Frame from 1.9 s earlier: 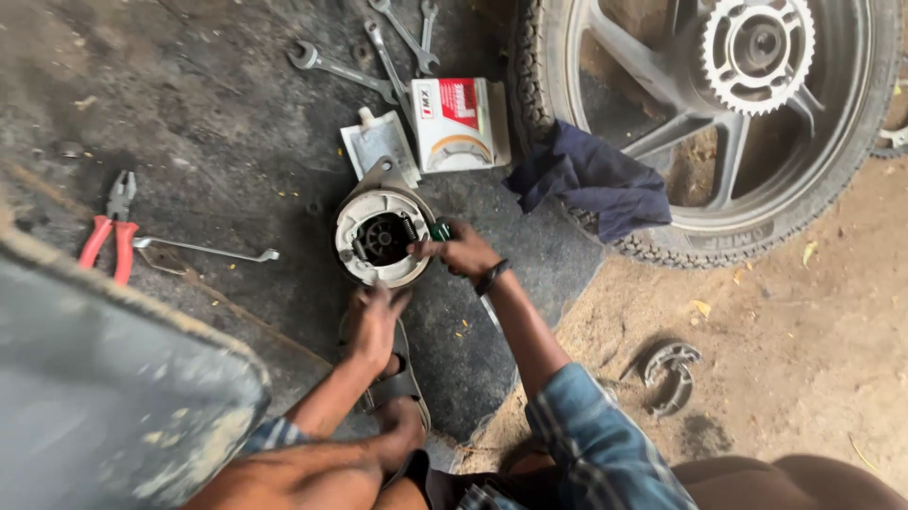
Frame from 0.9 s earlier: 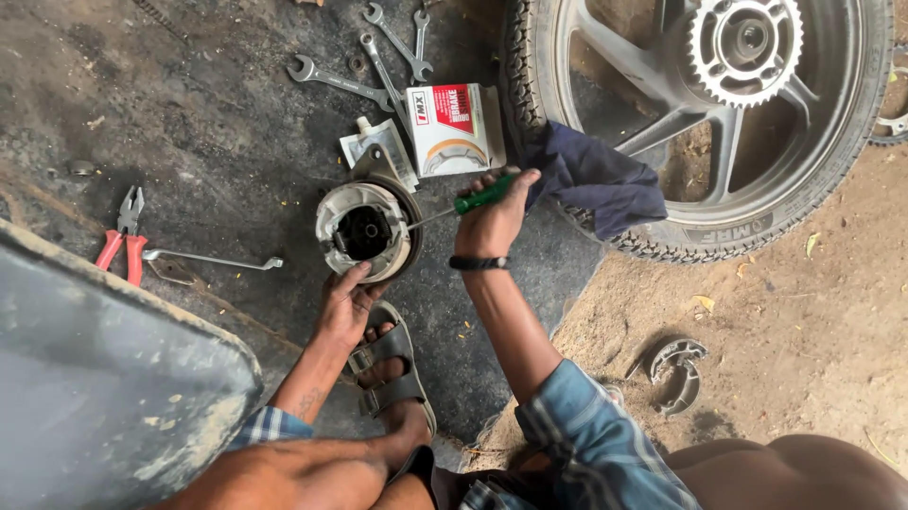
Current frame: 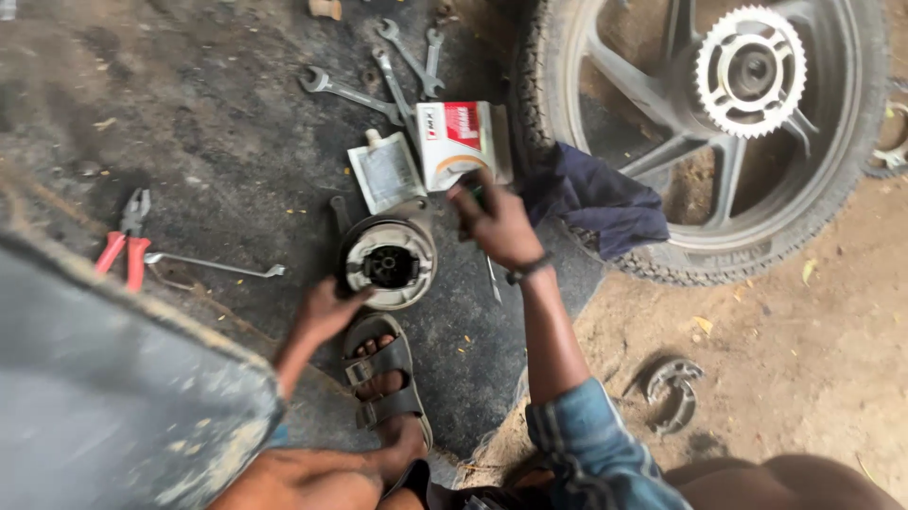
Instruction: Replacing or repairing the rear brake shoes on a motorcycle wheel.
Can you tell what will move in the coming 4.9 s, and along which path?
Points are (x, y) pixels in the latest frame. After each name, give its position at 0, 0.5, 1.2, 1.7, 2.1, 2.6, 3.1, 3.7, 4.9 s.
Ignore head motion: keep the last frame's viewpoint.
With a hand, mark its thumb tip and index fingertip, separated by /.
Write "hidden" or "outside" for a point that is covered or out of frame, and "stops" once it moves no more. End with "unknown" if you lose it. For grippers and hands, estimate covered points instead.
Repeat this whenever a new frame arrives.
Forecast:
round drum brake panel with shoes: (389, 262) (394, 263) (437, 262) (419, 259) (437, 289) (440, 284) (445, 272) (493, 151) (682, 227)
green-handled screwdriver: (481, 227) (487, 300) stops
left hand: (371, 285)/(334, 275) (340, 227)/(331, 254) (396, 244)/(384, 267) (362, 224)/(401, 212) (403, 264)/(418, 242) (423, 298)/(427, 234) (411, 220)/(441, 202) (494, 217)/(517, 217) (676, 228)/(675, 255)
right hand: (462, 186)/(464, 183) (446, 224)/(456, 221) (442, 227)/(452, 216) (423, 244)/(444, 205) (432, 225)/(432, 218) (443, 242)/(449, 226) (473, 215)/(477, 203) (714, 193)/(694, 195) outside

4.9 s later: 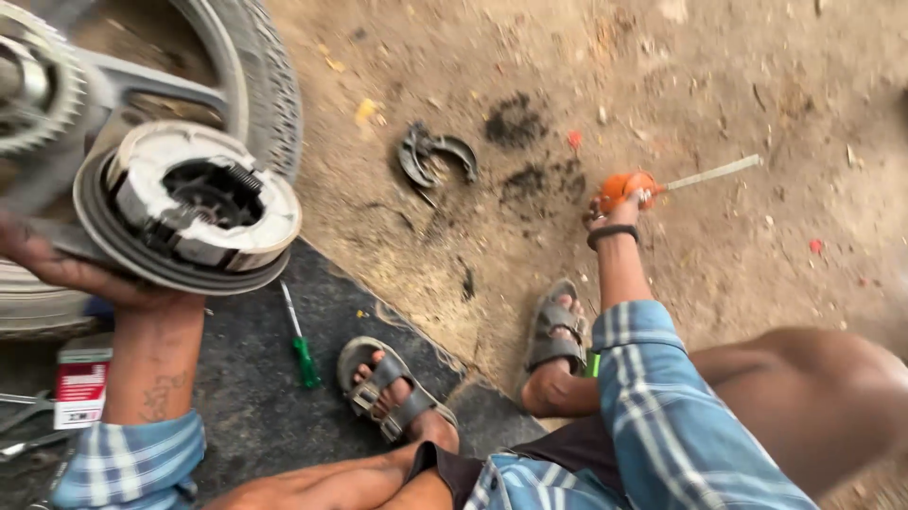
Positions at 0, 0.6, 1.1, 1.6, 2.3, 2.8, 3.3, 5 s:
round drum brake panel with shoes: (191, 207) (62, 136) (244, 214) (148, 232) (177, 239) (169, 248) (182, 244) (342, 209)
orange oil can with long spout: (627, 193) (405, 138) (406, 170) (366, 288) (373, 299) (374, 301) (383, 292) (438, 182)
left hand: (194, 214)/(239, 192) (95, 163)/(150, 114) (131, 181)/(166, 163) (70, 217)/(18, 200) (100, 230)/(53, 206) (92, 236)/(56, 212) (106, 238)/(74, 208) (236, 156)/(277, 130)
right hand: (647, 189)/(609, 192) (434, 126)/(423, 141) (425, 171)/(416, 184) (421, 292)/(414, 298) (421, 305)/(406, 299) (420, 306)/(406, 299) (428, 294)/(416, 287) (395, 154)/(343, 179)

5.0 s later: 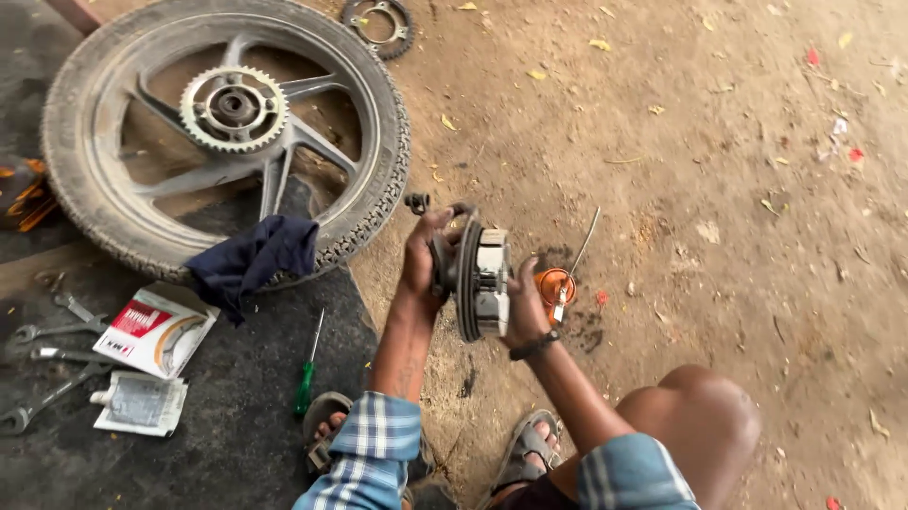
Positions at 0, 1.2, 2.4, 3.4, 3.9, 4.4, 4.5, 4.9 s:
round drum brake panel with shoes: (480, 279) (426, 245) (370, 228) (377, 230) (401, 231) (487, 266) (496, 258) (483, 259)
orange oil can with long spout: (555, 290) (548, 295) (512, 301) (523, 298) (551, 302) stops
left hand: (444, 213)/(470, 208) (376, 197)/(398, 209) (345, 202)/(361, 205) (321, 206)/(348, 205) (336, 203)/(368, 203) (437, 212)/(462, 219) (434, 214)/(466, 224) (406, 196)/(443, 220)
right hand: (531, 256)/(481, 261) (554, 302)/(543, 310) (548, 313)/(540, 307) (577, 285)/(561, 295) (551, 313)/(548, 311) (529, 241)/(475, 234) (515, 241)/(481, 243) (524, 237)/(482, 239)

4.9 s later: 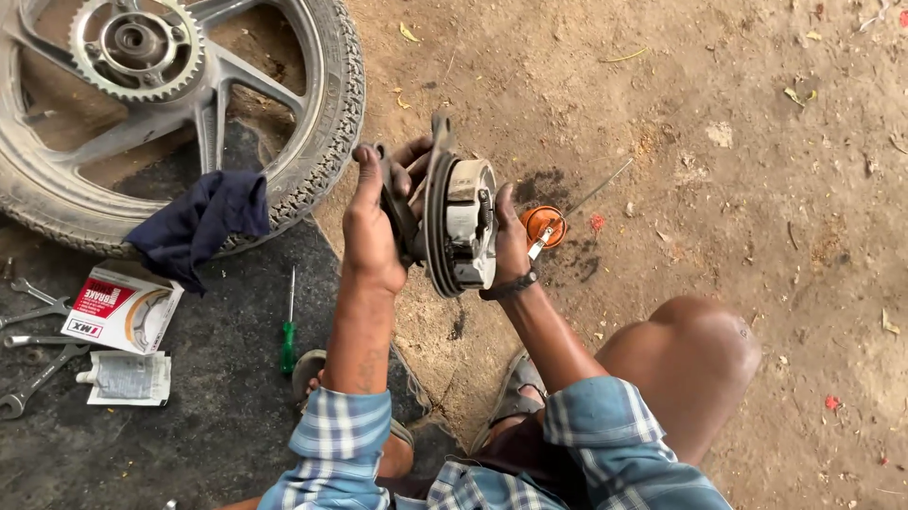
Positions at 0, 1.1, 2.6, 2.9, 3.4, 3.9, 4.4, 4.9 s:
round drum brake panel with shoes: (460, 222) (459, 218) (355, 314) (307, 329) (283, 332) stops
green-handled screwdriver: (289, 327) (289, 327) (263, 339) (219, 381) (191, 393) stops
white grease pouch with spout: (129, 378) (129, 378) (129, 378) (129, 378) (140, 408) (282, 407) (259, 427) (274, 375)
left hand: (361, 152)/(411, 177) (337, 179)/(387, 194) (290, 329)/(291, 332) (246, 353)/(239, 354) (141, 405)/(117, 424) (313, 384)/(298, 368) (306, 381)/(308, 372) (295, 347)/(293, 337)
right hand: (512, 185)/(465, 189) (502, 190)/(464, 190) (380, 276)/(376, 277) (339, 286)/(335, 272) (342, 285)/(338, 272) (311, 353)/(337, 353) (306, 360)/(283, 333) (340, 296)/(333, 293)

